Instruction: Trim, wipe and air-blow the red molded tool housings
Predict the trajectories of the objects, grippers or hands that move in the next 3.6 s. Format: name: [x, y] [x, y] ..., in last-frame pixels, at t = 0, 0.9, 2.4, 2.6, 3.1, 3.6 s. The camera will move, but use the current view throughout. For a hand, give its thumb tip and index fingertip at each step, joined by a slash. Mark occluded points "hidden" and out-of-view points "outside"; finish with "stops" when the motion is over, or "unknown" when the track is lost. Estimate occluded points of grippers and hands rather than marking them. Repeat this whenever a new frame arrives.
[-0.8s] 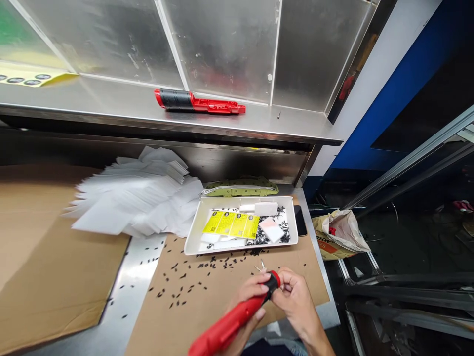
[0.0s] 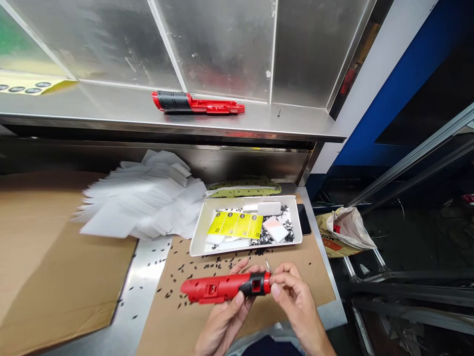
red and black tool housing: [226, 288] [232, 299] [240, 283] [242, 282] [236, 283] [241, 282]
left hand: [238, 289]/[242, 264] [256, 304]/[259, 276] [248, 287]/[253, 265] [245, 284]/[253, 265] [249, 290]/[255, 266] [244, 289]/[255, 271]
right hand: [271, 286]/[264, 290] [268, 298]/[261, 297] [262, 306]/[252, 292] [267, 304]/[262, 303] [275, 318]/[258, 283] [268, 320]/[267, 304]

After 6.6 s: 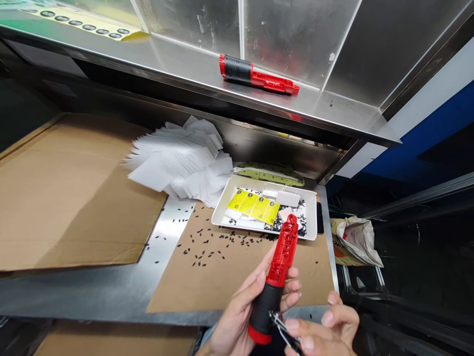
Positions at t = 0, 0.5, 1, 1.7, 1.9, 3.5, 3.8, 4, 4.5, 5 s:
red and black tool housing: [276, 280] [277, 279] [278, 279] [277, 278] [278, 279] [254, 278] [268, 284] [275, 287] [288, 293] [292, 285]
metal nail clipper: [286, 332] [289, 328] [288, 329] [300, 326] [291, 325] [290, 259] [271, 246] stops
white sponge pad with pink stain: [285, 214] [285, 214] [285, 214] [285, 214] [285, 214] [285, 214] [285, 214] [285, 215] [321, 281] [320, 276]
left hand: [268, 273]/[271, 251] [270, 272]/[279, 245] [271, 271]/[273, 253] [272, 269]/[275, 255] [272, 270]/[275, 254] [246, 277]/[258, 260] unknown
right hand: [287, 337]/[299, 345] [288, 335]/[303, 335] [291, 339]/[303, 339] [303, 335]/[311, 342] [291, 339]/[305, 335] [291, 259]/[293, 253] [288, 237]/[287, 228] [288, 222]/[291, 212] [322, 286]/[321, 269] [311, 289]/[314, 269]

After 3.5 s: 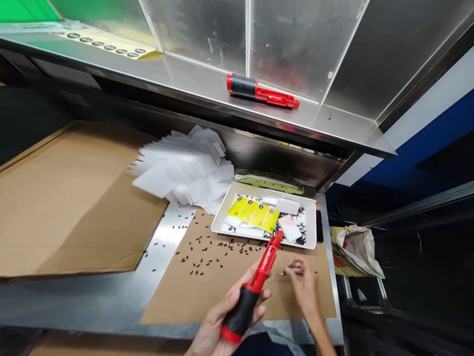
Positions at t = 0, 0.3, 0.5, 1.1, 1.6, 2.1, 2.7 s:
red and black tool housing: [253, 288] [267, 295] [274, 298] [287, 305] [291, 297] [284, 300] [289, 299]
metal nail clipper: [290, 269] [270, 255] stops
white sponge pad with pink stain: [290, 228] [290, 228] [285, 224] [320, 295] [317, 290] [299, 297] [305, 281]
right hand: [290, 269]/[292, 262] [288, 246]/[286, 236] [287, 230]/[291, 220] [322, 298]/[321, 279] [311, 301]/[314, 280] [301, 301]/[302, 284] [299, 293]/[299, 278]

